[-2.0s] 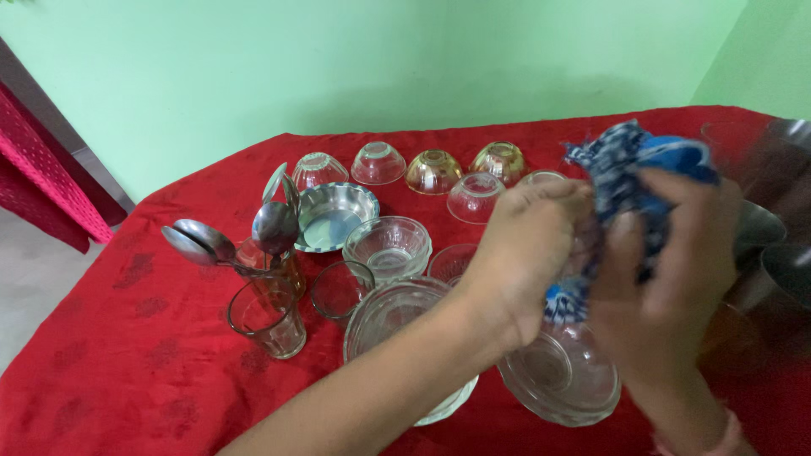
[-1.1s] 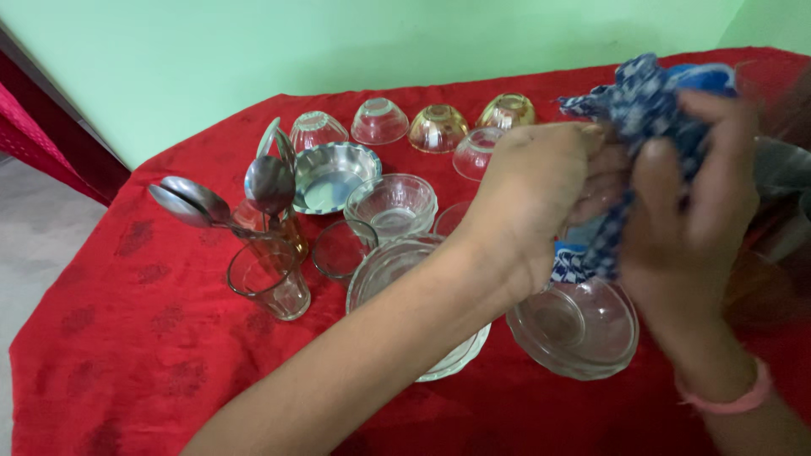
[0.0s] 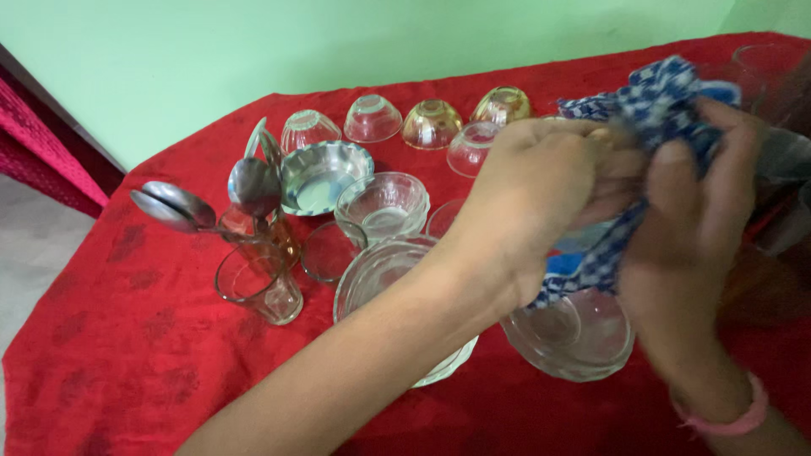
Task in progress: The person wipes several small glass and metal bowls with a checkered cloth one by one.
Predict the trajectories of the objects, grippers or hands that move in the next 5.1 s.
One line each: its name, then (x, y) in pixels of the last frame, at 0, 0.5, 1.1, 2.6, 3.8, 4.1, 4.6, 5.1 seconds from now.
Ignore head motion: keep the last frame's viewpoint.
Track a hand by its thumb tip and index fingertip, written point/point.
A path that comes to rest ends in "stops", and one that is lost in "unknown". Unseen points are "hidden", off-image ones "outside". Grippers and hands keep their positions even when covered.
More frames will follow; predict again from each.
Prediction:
blue and white checkered cloth: (646, 133) (588, 169) (626, 143) (597, 225) (676, 276) (629, 247) (667, 283) (623, 256)
small clear glass bowl: (606, 177) (530, 203) (553, 196) (567, 209) (654, 150) (644, 168) (649, 167) (628, 168)
left hand: (605, 136)/(634, 154) (521, 139)/(558, 161) (551, 153)/(589, 157) (585, 95)/(604, 171) (707, 212)/(661, 91) (620, 83)/(680, 140) (672, 194)/(649, 100) (645, 135)/(654, 151)
right hand: (673, 156)/(665, 136) (588, 167)/(609, 137) (599, 185)/(624, 144) (582, 186)/(628, 161) (742, 229)/(707, 190) (665, 172)/(686, 137) (695, 163)/(658, 142) (667, 164)/(673, 129)

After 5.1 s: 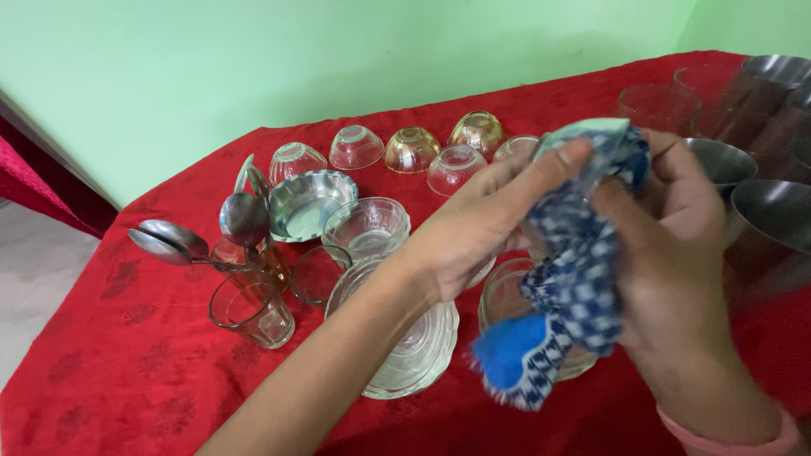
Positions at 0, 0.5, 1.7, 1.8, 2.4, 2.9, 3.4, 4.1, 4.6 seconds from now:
blue and white checkered cloth: (573, 260) (566, 247) (609, 279) (590, 267) (604, 274) (610, 205) (614, 285) (652, 167) (556, 167)
small clear glass bowl: (570, 181) (569, 179) (576, 191) (572, 193) (587, 189) (601, 172) (603, 191) (531, 159) (513, 173)
left hand: (575, 153)/(596, 165) (527, 119)/(588, 153) (606, 266)/(611, 115) (580, 158)/(599, 115) (584, 259)/(595, 123) (567, 158)/(577, 154) (589, 265)/(605, 125) (567, 184)/(500, 112) (549, 215)/(529, 107)
right hand: (598, 176)/(604, 145) (570, 195)/(613, 160) (625, 175)/(586, 160) (606, 184)/(608, 152) (624, 168)/(600, 153) (602, 186)/(662, 154) (589, 199)/(583, 157) (705, 140)/(706, 119) (556, 177)/(559, 129)

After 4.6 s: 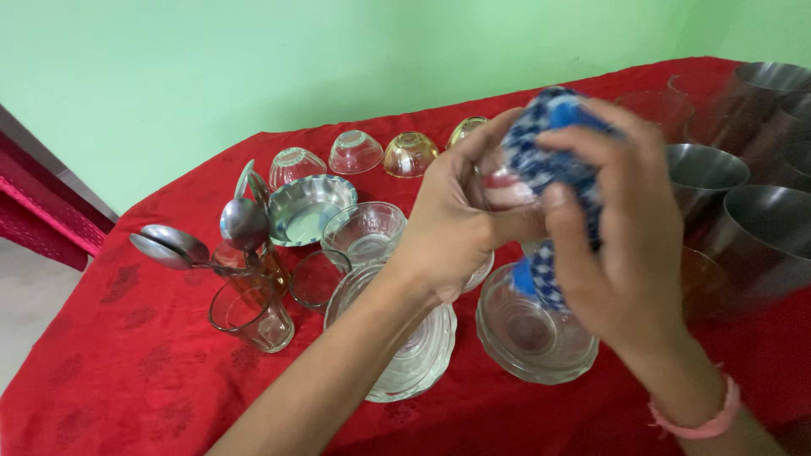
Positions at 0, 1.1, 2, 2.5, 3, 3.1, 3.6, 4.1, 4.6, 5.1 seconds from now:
blue and white checkered cloth: (555, 171) (601, 248) (585, 226) (573, 239) (574, 239) (573, 239) (586, 234) (592, 219) (620, 171) (604, 187)
small clear glass bowl: hidden hidden (482, 118) (472, 162) (456, 157) (450, 154) (452, 163) (446, 171) stops
left hand: (548, 218)/(528, 113) (565, 221)/(533, 115) (516, 138)/(449, 90) (502, 177)/(486, 119) (487, 166)/(457, 128) (483, 161)/(447, 118) (491, 172)/(456, 128) (502, 160)/(469, 143) (518, 330)/(517, 282) (515, 376)/(553, 305)
right hand: (555, 181)/(557, 134) (617, 155)/(596, 151) (622, 169)/(600, 169) (608, 176)/(597, 166) (609, 177)/(600, 161) (608, 179)/(601, 165) (624, 179)/(614, 173) (630, 173)/(643, 139) (643, 146)/(666, 118) (607, 149)/(624, 130)

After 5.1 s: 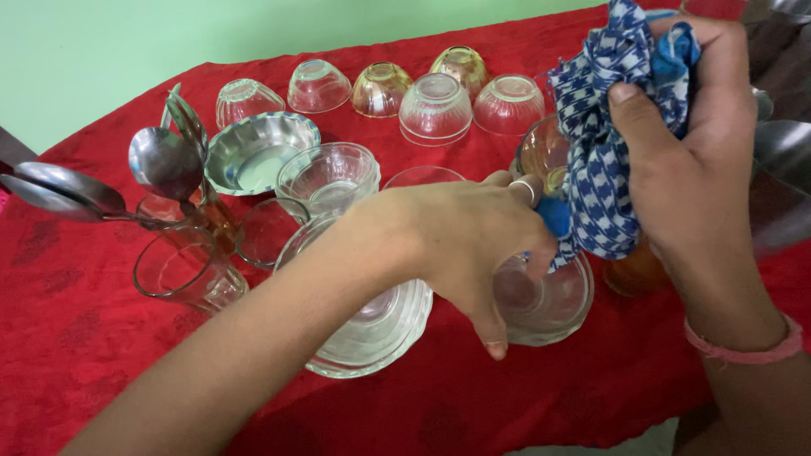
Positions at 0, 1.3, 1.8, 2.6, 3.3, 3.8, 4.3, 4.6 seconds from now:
blue and white checkered cloth: (611, 133) (702, 103) (569, 127) (590, 106) (588, 107) (598, 120) (639, 186) (708, 56)
clear glass bowl: (532, 286) (551, 79) (532, 158) (533, 137) (533, 141) (563, 160) (609, 157) (631, 137)
left hand: (495, 355)/(541, 273) outside/(563, 27) (543, 93)/(575, 123) (547, 14)/(583, 113) (546, 8)/(552, 130) (567, 109)/(594, 126) (619, 129)/(631, 142) (653, 201)/(651, 137)
right hand: (621, 84)/(645, 57) (802, 84)/(747, 67) (633, 117)/(591, 86) (584, 127)/(595, 80) (555, 148)/(588, 101) (642, 100)/(626, 69) (646, 100)/(622, 104) (740, 107)/(737, 76)

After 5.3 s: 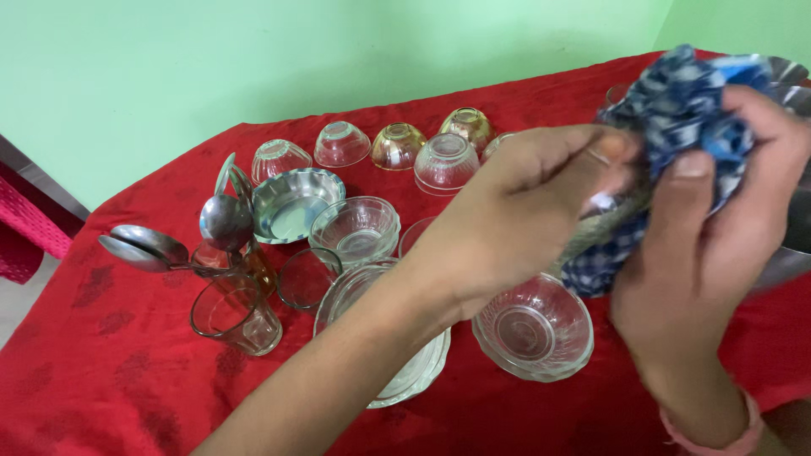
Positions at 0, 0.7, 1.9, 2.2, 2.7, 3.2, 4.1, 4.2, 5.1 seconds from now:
blue and white checkered cloth: (672, 139) (640, 163) (639, 189) (640, 217) (609, 198) (647, 139) (611, 251) (624, 231) (640, 210)
clear glass bowl: (608, 190) (606, 192) (605, 206) (621, 207) (586, 200) (611, 189) (579, 178) (586, 175) (606, 209)
left hand: (616, 153)/(650, 173) (598, 256)/(622, 245) (575, 266)/(611, 249) (626, 289)/(648, 241) (591, 224)/(605, 225) (598, 240)/(592, 225) (570, 133)/(550, 150) (597, 131)/(547, 160) (672, 208)/(564, 136)
right hand: (699, 157)/(689, 135) (680, 159)/(662, 138) (702, 167)/(678, 143) (670, 177)/(609, 178) (628, 162)/(617, 137) (677, 168)/(662, 144) (660, 171)/(621, 162) (685, 177)/(655, 159) (690, 190)/(665, 168)

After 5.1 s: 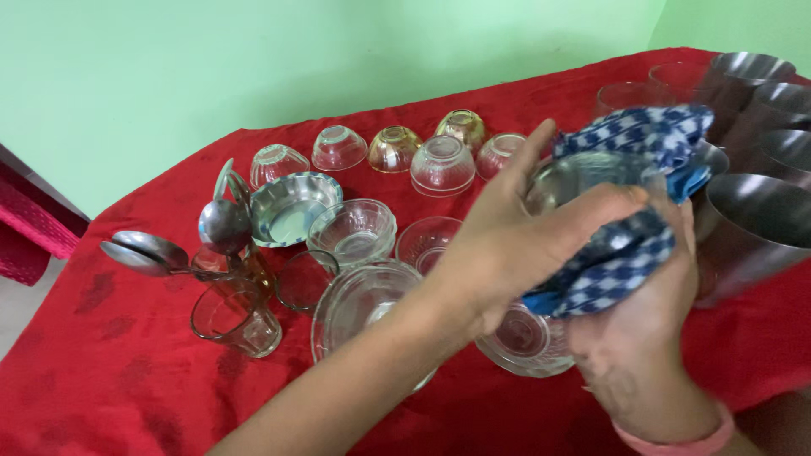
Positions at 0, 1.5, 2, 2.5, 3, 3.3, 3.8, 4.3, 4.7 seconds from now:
blue and white checkered cloth: (627, 209) (575, 229) (608, 217) (586, 247) (577, 214) (574, 250) (575, 227) (585, 236) (586, 222)
clear glass bowl: (593, 209) (582, 185) (608, 173) (586, 194) (564, 182) (568, 199) (559, 191) (577, 204) (566, 183)
left hand: (653, 207)/(552, 137) (613, 168)/(548, 170) (629, 181)/(578, 98) (615, 189)/(539, 172) (582, 157)/(592, 101) (590, 178)/(523, 200) (585, 150)/(548, 156) (622, 232)/(549, 155) (602, 139)/(556, 186)
right hand: (675, 188)/(650, 167) (647, 193)/(580, 178) (683, 166)/(604, 184) (661, 177)/(592, 184) (632, 200)/(584, 180) (631, 178)/(564, 186) (625, 192)/(572, 187) (640, 170)/(578, 179) (647, 187)/(594, 180)

